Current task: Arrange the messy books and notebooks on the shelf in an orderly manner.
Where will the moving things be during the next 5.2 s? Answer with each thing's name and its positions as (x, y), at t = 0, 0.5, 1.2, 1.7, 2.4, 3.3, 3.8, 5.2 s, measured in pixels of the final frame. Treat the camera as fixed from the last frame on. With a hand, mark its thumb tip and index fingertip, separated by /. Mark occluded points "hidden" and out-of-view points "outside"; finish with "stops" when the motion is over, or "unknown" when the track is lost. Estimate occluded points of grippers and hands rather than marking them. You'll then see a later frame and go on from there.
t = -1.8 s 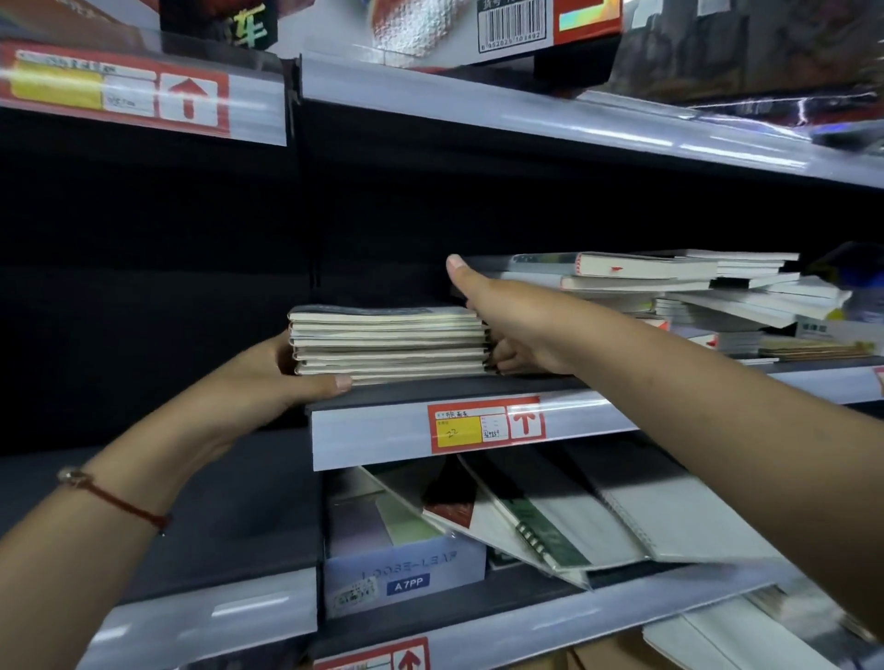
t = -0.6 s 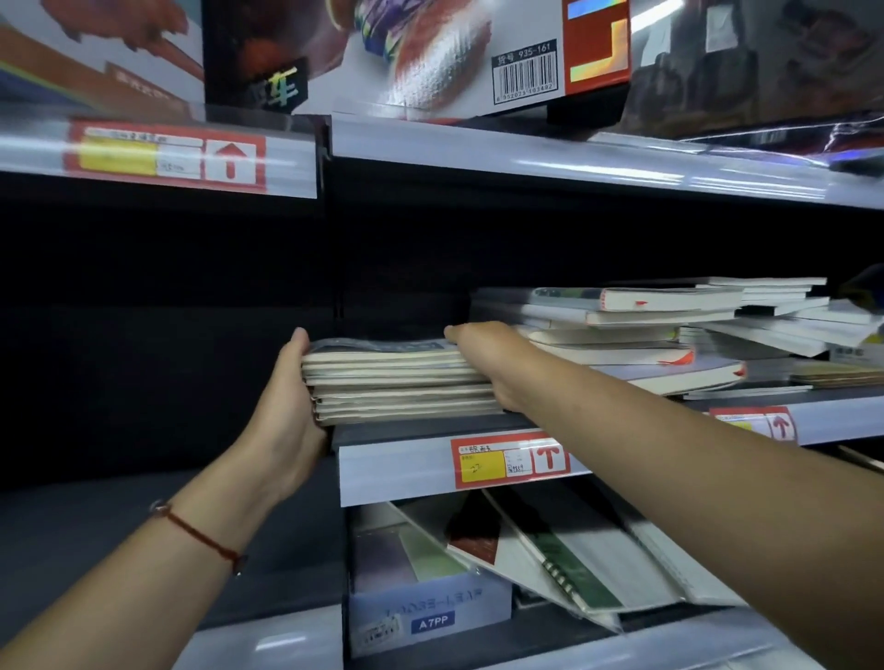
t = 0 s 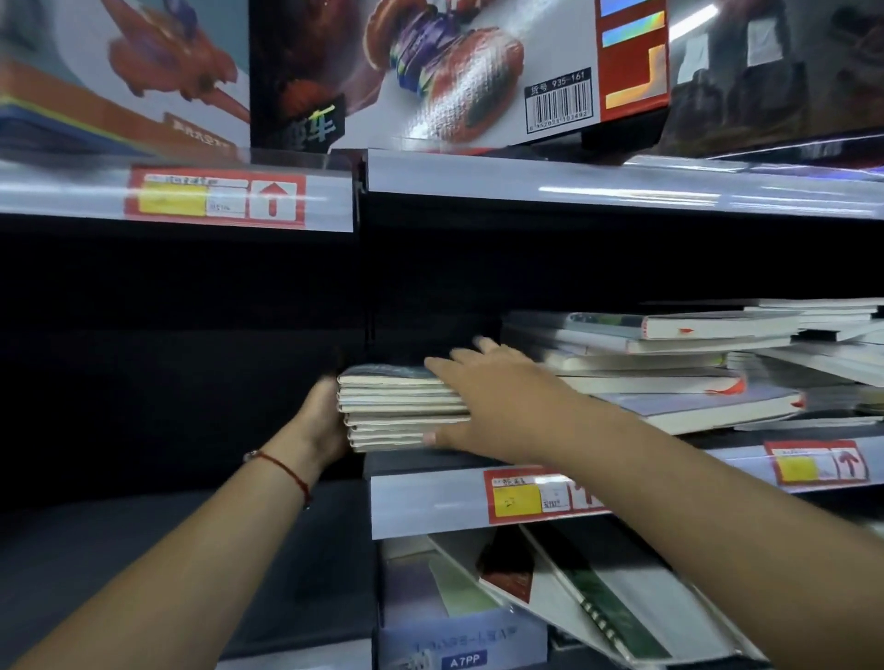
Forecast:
stack of thin gray-covered notebooks: (425, 407) (440, 409) (441, 410) (441, 410) (447, 408) (446, 407) (423, 407) (423, 407)
stack of thick notebooks with ribbon bookmarks: (656, 370) (656, 370) (656, 370) (656, 370) (656, 370) (656, 370) (656, 370) (622, 370)
left hand: (348, 369)/(394, 394) (381, 332)/(428, 388) (427, 445)/(416, 372) (417, 443)/(417, 368) (420, 408)/(416, 372) (394, 338)/(415, 365) (651, 351)/(607, 283) (603, 325)/(568, 346)
right hand: (420, 433)/(425, 351) (446, 398)/(440, 357) (456, 433)/(426, 356) (484, 440)/(444, 352) (465, 405)/(452, 356) (467, 387)/(447, 352) (722, 379)/(687, 356) (698, 330)/(694, 300)

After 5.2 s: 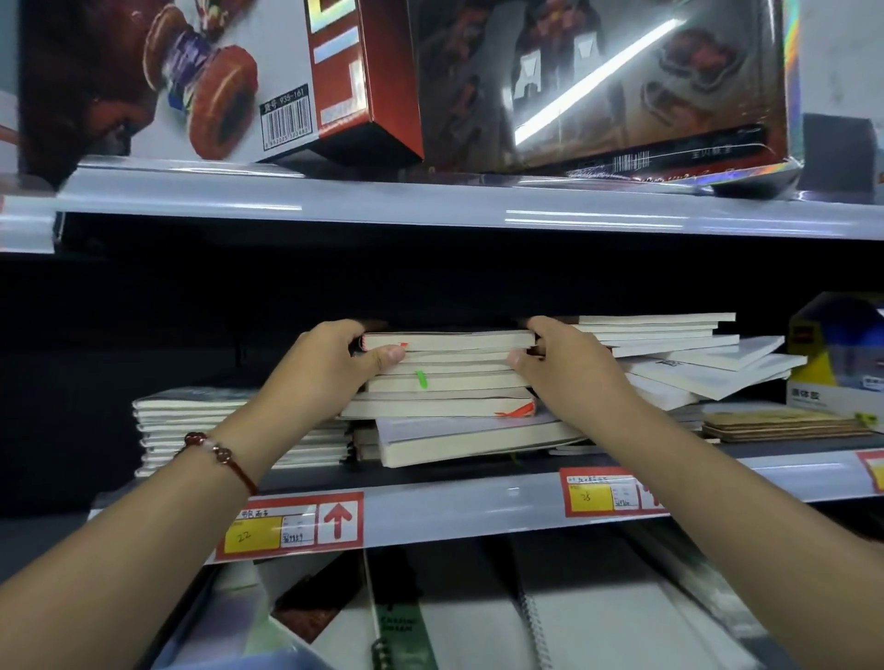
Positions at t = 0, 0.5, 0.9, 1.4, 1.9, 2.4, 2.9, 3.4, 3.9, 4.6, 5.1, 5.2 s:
left hand: (403, 343)/(365, 366) (392, 375)/(377, 342) (406, 411)/(369, 312) (431, 394)/(394, 319) (427, 423)/(426, 394) (420, 409)/(405, 330) (438, 399)/(387, 318) (398, 352)/(346, 295) (366, 303)/(344, 313) (363, 304)/(378, 330) (413, 394)/(387, 329) (415, 398)/(390, 328)
right hand: (510, 347)/(521, 316) (536, 363)/(530, 324) (526, 425)/(544, 381) (512, 417)/(542, 403) (497, 420)/(502, 360) (477, 410)/(496, 340) (500, 392)/(548, 313) (534, 352)/(518, 380) (516, 331)/(510, 362) (530, 332)/(506, 356) (454, 383)/(527, 318) (460, 398)/(533, 319)

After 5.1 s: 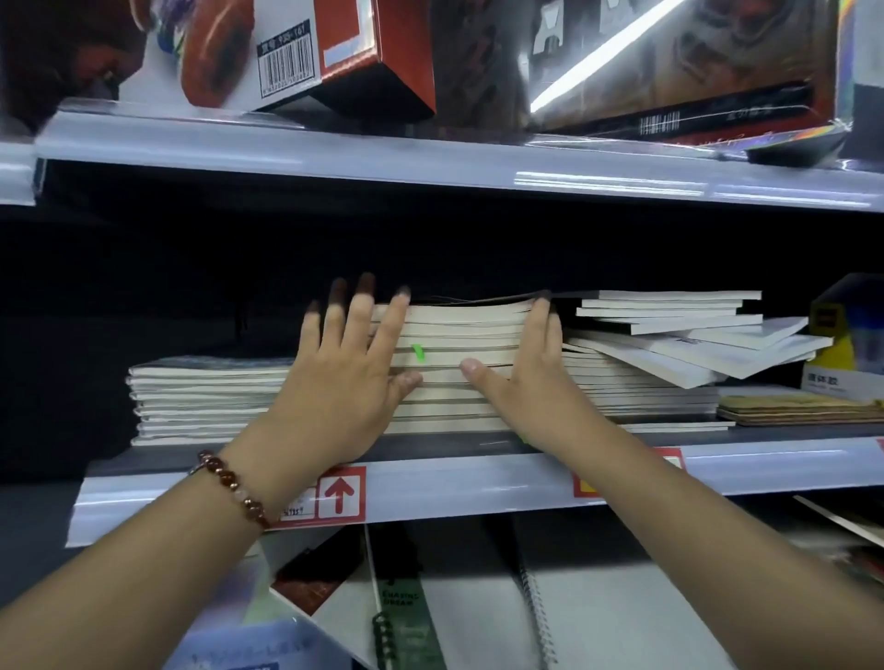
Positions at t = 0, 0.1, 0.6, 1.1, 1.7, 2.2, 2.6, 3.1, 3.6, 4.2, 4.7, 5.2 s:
stack of white notebooks: (663, 356) (663, 356) (663, 356) (663, 356) (663, 356) (663, 356) (663, 356) (663, 356) (713, 355) (683, 354) (678, 358) (646, 359)
left hand: (417, 369)/(391, 301) (420, 373)/(394, 300) (447, 406)/(445, 308) (397, 417)/(426, 342) (503, 412)/(532, 347) (526, 407)/(549, 371) (591, 437)/(511, 309) (767, 437)/(628, 323) (820, 363)/(662, 278) (753, 366)/(632, 293) (729, 341)/(676, 274) (691, 345)/(648, 298)
right hand: (461, 359)/(539, 292) (467, 374)/(545, 293) (463, 405)/(476, 299) (547, 319)/(548, 326) (512, 404)/(546, 336) (521, 395)/(528, 337) (694, 431)/(683, 382) outside (863, 274)/(855, 270) (794, 297)/(768, 299) (748, 359)/(771, 277) (762, 278)/(768, 267)

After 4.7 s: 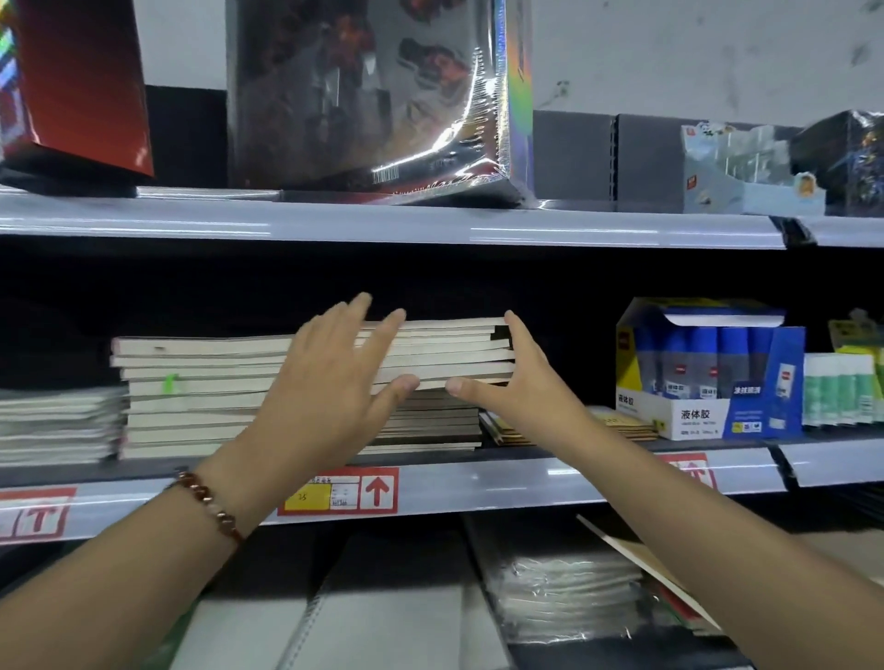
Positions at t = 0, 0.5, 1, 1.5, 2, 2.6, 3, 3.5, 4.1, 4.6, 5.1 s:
stack of white notebooks: (421, 383) (412, 383) (405, 383) (396, 386) (393, 388) (393, 389) (404, 388) (394, 387) stops
left hand: (412, 366)/(393, 306) (420, 370)/(408, 327) (433, 364)/(400, 317) (403, 354)/(357, 309) (398, 359)/(379, 307) (354, 360)/(301, 328) (344, 343)/(289, 305) (387, 335)/(312, 308) (465, 395)/(459, 320) (462, 381)/(466, 319) (438, 444)/(461, 349)
right hand: (445, 383)/(507, 306) (474, 307)/(520, 295) (476, 309)/(466, 322) (477, 323)/(458, 345) (446, 303)/(455, 334) (455, 319)/(461, 331) (466, 322)/(465, 336) (466, 308)/(460, 330) (467, 305)/(460, 324) (473, 332)/(442, 368) (462, 300)/(440, 331)

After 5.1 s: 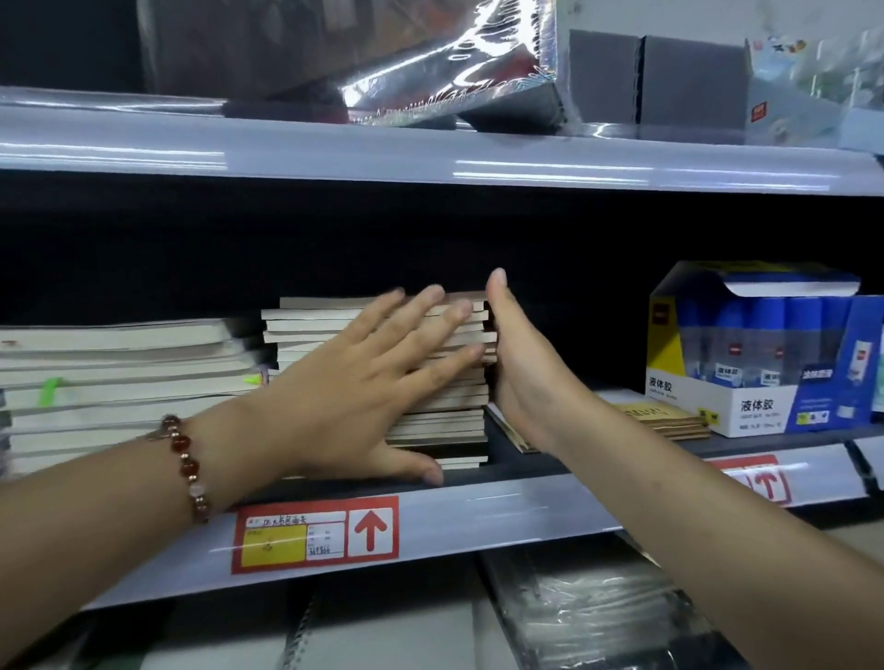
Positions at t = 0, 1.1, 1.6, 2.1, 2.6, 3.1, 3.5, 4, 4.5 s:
small stack of brown kraft booklets: (628, 419) (628, 419) (628, 419) (628, 419) (628, 419) (628, 419) (585, 424) (619, 422) (600, 422)
left hand: (450, 458)/(476, 331) (425, 390)/(430, 302) (427, 364)/(422, 286) (299, 272)/(278, 277) (402, 339)/(373, 294) (404, 350)/(385, 289) (473, 526)/(477, 461) (599, 424)/(586, 387) (579, 437)/(567, 432)
right hand: (479, 265)/(441, 305) (474, 286)/(461, 301) (483, 295)/(464, 305) (487, 299)/(457, 325) (459, 334)/(455, 316) (476, 341)/(466, 319) (611, 446)/(594, 435) (673, 399)/(642, 375) (660, 433)/(632, 413)

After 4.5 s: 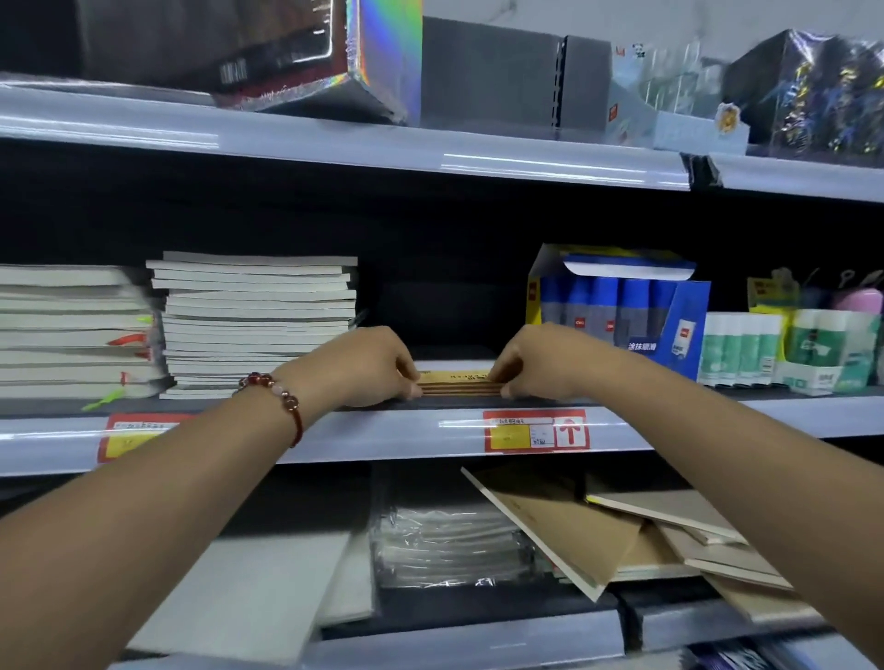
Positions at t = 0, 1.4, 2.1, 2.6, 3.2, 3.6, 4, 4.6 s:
left hand: (422, 387)/(420, 385) (130, 276)/(120, 264) (173, 272)/(185, 288) (185, 239)/(189, 253) (177, 262)/(150, 233) (203, 285)/(158, 238) (231, 357)/(206, 294) (203, 663)/(240, 562)
right hand: (499, 390)/(488, 375) (322, 282)/(330, 274) (333, 267)/(323, 271) (343, 257)/(341, 285) (351, 253)/(330, 285) (325, 275)/(347, 260) (318, 292)/(359, 260) (311, 619)/(344, 561)

